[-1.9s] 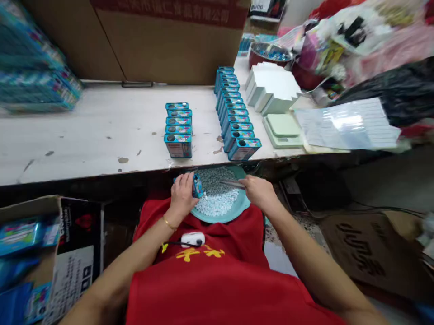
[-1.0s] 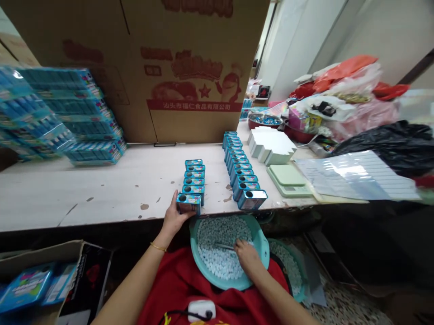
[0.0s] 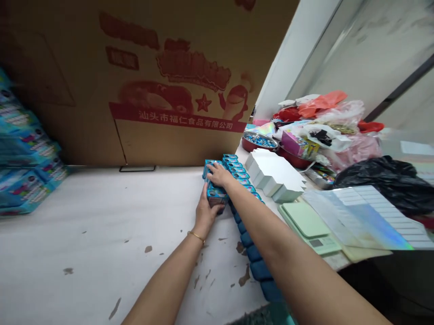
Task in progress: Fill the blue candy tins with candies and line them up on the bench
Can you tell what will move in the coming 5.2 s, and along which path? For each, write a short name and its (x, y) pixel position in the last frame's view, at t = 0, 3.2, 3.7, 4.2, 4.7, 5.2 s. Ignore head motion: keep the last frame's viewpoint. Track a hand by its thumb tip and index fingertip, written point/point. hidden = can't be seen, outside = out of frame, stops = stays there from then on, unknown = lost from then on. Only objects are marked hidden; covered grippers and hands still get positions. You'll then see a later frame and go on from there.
blue candy tin: (217, 198) hidden hidden (233, 207) stops

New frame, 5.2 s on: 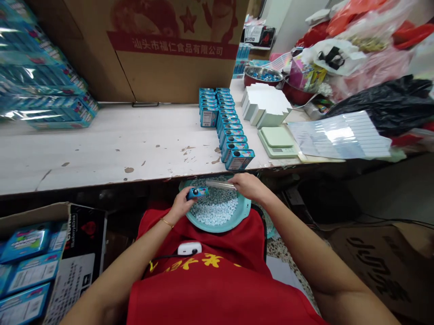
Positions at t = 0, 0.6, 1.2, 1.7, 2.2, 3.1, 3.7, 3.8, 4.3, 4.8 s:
metal scoop: (221, 185) (210, 209) (213, 194) (212, 193) (213, 199) (209, 192) (219, 193) (213, 201) (215, 203) (207, 196)
blue candy tin: (197, 193) (189, 190) (196, 195) (201, 195) (193, 192) (192, 194) (192, 195) (190, 196) (188, 193) (192, 197)
left hand: (197, 199)/(196, 189) (191, 196)/(188, 189) (199, 200)/(200, 190) (200, 199)/(202, 190) (193, 197)/(190, 188) (196, 199)/(195, 189) (190, 201)/(188, 191) (189, 201)/(187, 191) (189, 198)/(185, 190) (193, 202)/(196, 191)
right hand: (233, 186)/(226, 188) (222, 212)/(214, 210) (228, 192)/(221, 197) (221, 190)/(219, 191) (226, 203)/(222, 204) (226, 191)/(219, 195) (230, 196)/(224, 195) (225, 203)/(221, 203) (227, 209)/(219, 205) (224, 194)/(217, 199)

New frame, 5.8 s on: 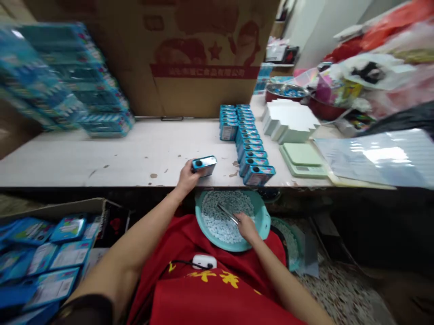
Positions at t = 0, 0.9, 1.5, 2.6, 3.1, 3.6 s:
metal scoop: (228, 214) (221, 222) hidden (222, 219) (237, 207) (231, 204)
blue candy tin: (204, 166) (197, 158) stops
blue candy tin: hidden (91, 254) (64, 244) (160, 257) (205, 203) (214, 206)
left hand: (207, 171)/(204, 162) (102, 257)/(93, 249) (66, 246)/(47, 238) (156, 265)/(170, 240) (204, 209)/(202, 198) (215, 211)/(217, 201)
right hand: (242, 221)/(232, 214) (231, 228)/(226, 226) unknown

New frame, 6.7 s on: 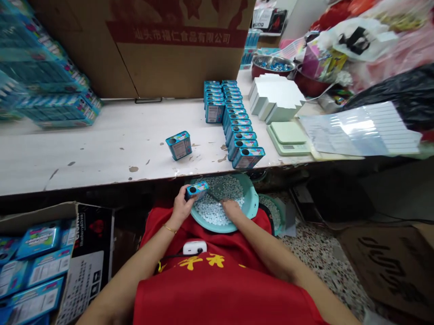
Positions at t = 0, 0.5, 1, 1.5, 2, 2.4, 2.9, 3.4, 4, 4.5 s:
metal scoop: (216, 199) (222, 199) (217, 193) (227, 195) (218, 208) (220, 195) (216, 194) (223, 198) (234, 199) (229, 204)
blue candy tin: (197, 191) (193, 189) (202, 194) (197, 195) (194, 192) (200, 193) (199, 195) (204, 197) (190, 185) (179, 152)
left hand: (195, 197)/(192, 187) (194, 194)/(189, 185) (202, 200)/(203, 189) (194, 201)/(191, 191) (195, 199)/(189, 189) (199, 199)/(199, 188) (198, 201)/(201, 189) (203, 202)/(204, 191) (189, 192)/(184, 180) (183, 158)/(168, 139)
right hand: (227, 207)/(222, 205) (235, 208)/(226, 204) (231, 191)/(224, 195) (238, 199)/(230, 197) (230, 211)/(222, 211) (235, 199)/(227, 201) (233, 194)/(227, 199) (239, 199)/(226, 199) (247, 205)/(237, 203) (242, 211)/(232, 211)

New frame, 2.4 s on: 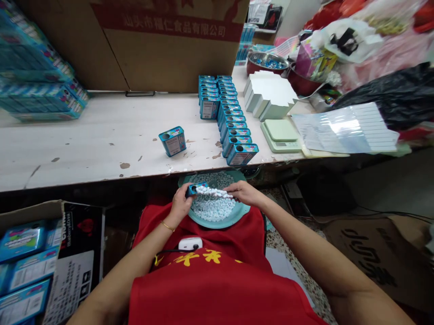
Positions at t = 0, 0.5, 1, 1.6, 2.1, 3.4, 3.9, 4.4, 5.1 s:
metal scoop: (214, 191) (211, 190) (218, 194) (228, 196) (224, 200) hidden (213, 201) (210, 201) (221, 187)
blue candy tin: (195, 190) (194, 192) (199, 194) (185, 182) (173, 148) (209, 120) stops
blue candy tin: hidden hidden hidden hidden hidden (57, 240) hidden hidden (194, 188)
left hand: (194, 196)/(194, 185) (192, 197)/(195, 186) (197, 199)/(199, 188) (183, 188)/(179, 176) (177, 154)/(162, 134) (69, 248)/(56, 241) unknown
right hand: (229, 195)/(222, 197) (228, 191)/(222, 195) (233, 195)/(221, 195) (241, 201)/(231, 199) (236, 207)/(227, 207) unknown

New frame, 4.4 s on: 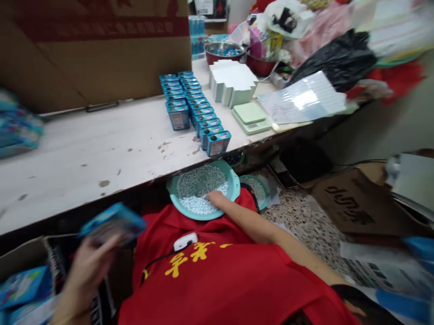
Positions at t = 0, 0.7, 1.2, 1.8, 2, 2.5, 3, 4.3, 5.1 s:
metal scoop: (201, 196) (205, 180) (197, 179) (199, 190) (201, 199) (202, 181) (196, 178) hidden (202, 192)
right hand: (209, 200)/(208, 202) (216, 182)/(209, 182) (206, 170)/(203, 175) (210, 194)/(207, 195) (213, 199)/(205, 200) (217, 181)/(208, 183) (208, 173)/(205, 176) unknown

